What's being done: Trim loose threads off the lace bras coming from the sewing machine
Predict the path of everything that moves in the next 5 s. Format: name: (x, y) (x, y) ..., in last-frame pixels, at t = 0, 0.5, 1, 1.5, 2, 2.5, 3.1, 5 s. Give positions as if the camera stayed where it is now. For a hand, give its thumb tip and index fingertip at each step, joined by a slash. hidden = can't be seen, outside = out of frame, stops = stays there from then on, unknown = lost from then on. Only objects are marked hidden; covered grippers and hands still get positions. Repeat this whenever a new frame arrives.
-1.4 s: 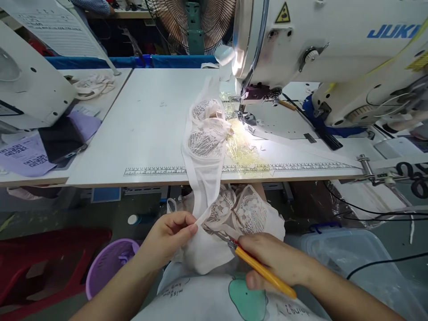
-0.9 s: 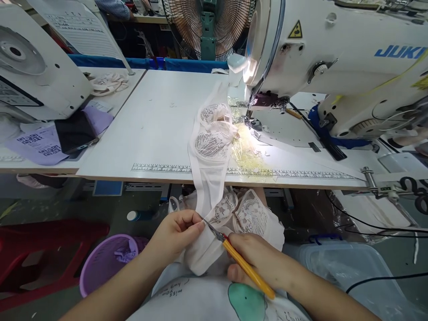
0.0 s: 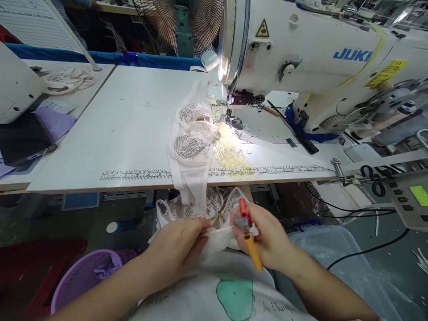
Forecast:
red and orange scissors: (247, 232) (258, 209) (235, 233) (250, 244) (269, 210) (258, 215) (254, 232) (283, 221)
pale lace bra: (217, 234) (222, 229) (209, 236) (213, 231) (239, 238) (230, 238) (219, 243) (238, 235)
left hand: (201, 235)/(207, 235) (198, 229)/(197, 238) (182, 228)/(194, 230) (188, 218)/(192, 214) (234, 218)/(243, 204) (236, 215)/(224, 225) (231, 212)/(219, 220) (131, 195)/(131, 194)
right hand: (237, 233)/(239, 229) (255, 219)/(250, 207) (232, 242)/(239, 236) (237, 249)/(248, 246) (244, 217)/(253, 213) (258, 237)/(246, 221) (254, 256)/(257, 240) (277, 225)/(283, 227)

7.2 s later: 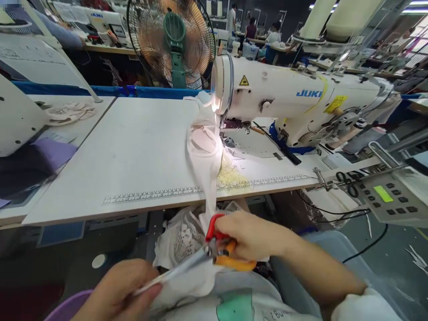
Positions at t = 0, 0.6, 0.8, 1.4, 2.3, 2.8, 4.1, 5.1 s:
red and orange scissors: (211, 250) (187, 235) (190, 227) (188, 220) (197, 214) (232, 257) (243, 234) (224, 245)
pale lace bra: (191, 276) (194, 265) (197, 261) (203, 256) (203, 254) (195, 258) (217, 251) (216, 253)
left hand: (161, 279)/(154, 298) (190, 251)/(196, 246) (199, 244)/(199, 245) (198, 240)/(189, 244) (199, 232)/(198, 241) (197, 236)/(195, 242) (207, 247)/(212, 235) (211, 247)/(213, 256)
right hand: (225, 253)/(222, 253) (203, 242)/(208, 232) (203, 233)/(211, 225) (203, 227)/(209, 220) (206, 229)/(210, 219) (226, 285)/(238, 265) (224, 247)/(232, 235) (234, 253)/(230, 249)

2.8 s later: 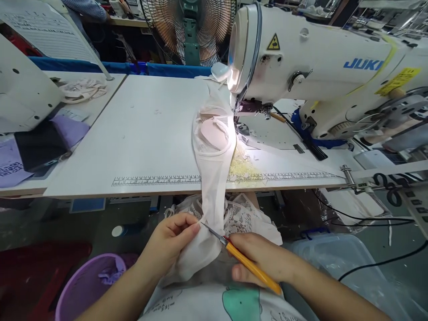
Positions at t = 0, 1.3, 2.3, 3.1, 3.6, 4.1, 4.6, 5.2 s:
red and orange scissors: (236, 251) (252, 233) (228, 239) (266, 249) (282, 219) (278, 219) (261, 240) (262, 242)
pale lace bra: (197, 252) (216, 250) (215, 252) (229, 244) (253, 250) (245, 251) (230, 251) (229, 252)
left hand: (201, 226)/(198, 233) (211, 239)/(217, 229) (215, 239)/(216, 247) (221, 221)/(228, 210) (251, 227)/(257, 201) (255, 228)/(234, 240) (244, 223)/(228, 230) (243, 226)/(228, 231)
right hand: (228, 280)/(242, 260) (230, 244)/(239, 232) (239, 248)/(235, 244) (250, 258)/(255, 248) (256, 228)/(269, 224) (260, 237)/(263, 223) (266, 274)/(259, 251) (262, 271)/(264, 251)

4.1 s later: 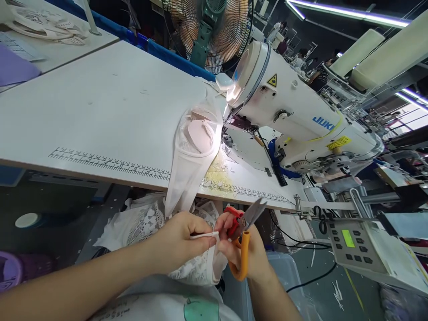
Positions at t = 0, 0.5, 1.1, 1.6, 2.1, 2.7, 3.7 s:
red and orange scissors: (241, 232) (220, 253) (220, 255) (223, 250) (219, 268) (213, 273) (251, 247)
pale lace bra: (201, 263) (184, 262) (184, 263) (184, 264) (177, 252) (166, 264) (172, 265)
pale lace bra: (198, 138) (198, 138) (198, 138) (198, 138) (198, 138) (198, 138) (185, 132)
left hand: (218, 239)/(194, 249) (208, 232)/(189, 238) (207, 235)/(189, 238) (205, 234)/(181, 236) (198, 230)/(200, 233) (175, 247)/(185, 230) (105, 202)/(112, 176)
right hand: (222, 248)/(227, 234) (218, 288)/(215, 264) (215, 285)/(219, 265) (214, 261)/(223, 262) (211, 271)/(210, 263) (206, 272)/(200, 268) (237, 242)/(238, 242)

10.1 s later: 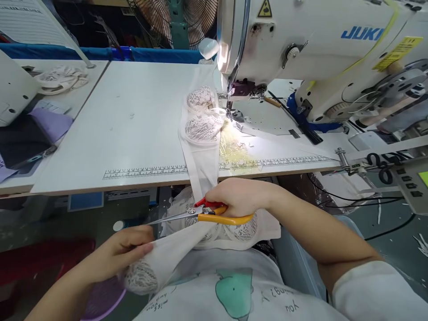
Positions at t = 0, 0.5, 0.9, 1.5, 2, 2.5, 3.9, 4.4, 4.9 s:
red and orange scissors: (203, 214) (199, 206) (186, 207) (185, 204) (172, 202) (163, 198) (201, 198) (222, 245) (215, 244)
pale lace bra: (164, 254) (184, 233) (175, 245) (177, 238) (177, 238) (174, 233) (178, 235) (180, 243) (176, 243)
left hand: (153, 238)/(152, 255) (180, 249)/(198, 246) (169, 246)/(178, 237) (162, 238)/(162, 254) (167, 230)/(163, 242) (177, 212)/(185, 208) (180, 220)/(180, 222) (175, 227)/(174, 234) (175, 227)/(169, 235)
right hand: (215, 217)/(223, 210) (206, 222)/(215, 210) (208, 206)/(204, 204) (207, 203)/(208, 198) (195, 204)/(202, 196) (189, 200)/(195, 193) (199, 222)/(210, 204) (220, 275)/(233, 251) (208, 266)/(223, 251)

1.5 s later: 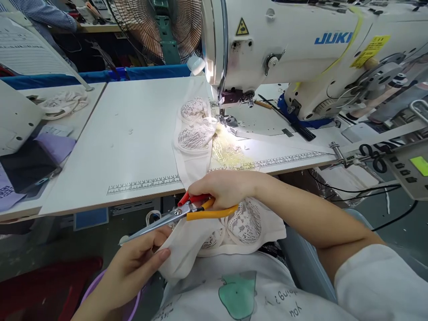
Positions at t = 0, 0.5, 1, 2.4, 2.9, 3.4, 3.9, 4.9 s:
red and orange scissors: (187, 211) (174, 211) (166, 207) (201, 204) (227, 249) (220, 248) (238, 223) (286, 205)
pale lace bra: (182, 245) (182, 246) (179, 240) (183, 243) (185, 251) (182, 250) (207, 246) (236, 235)
left hand: (168, 247)/(169, 262) (172, 239)/(169, 251) (180, 220)/(188, 216) (183, 227)/(184, 230) (180, 234)/(179, 242) (179, 235)/(175, 243) (202, 238)/(207, 237) (211, 240)/(213, 247)
right hand: (208, 209)/(208, 203) (197, 211)/(202, 202) (191, 207)/(195, 200) (201, 228)/(211, 209) (227, 280)/(238, 254) (215, 271)/(229, 255) (219, 242)/(230, 228) (275, 214)/(271, 204)

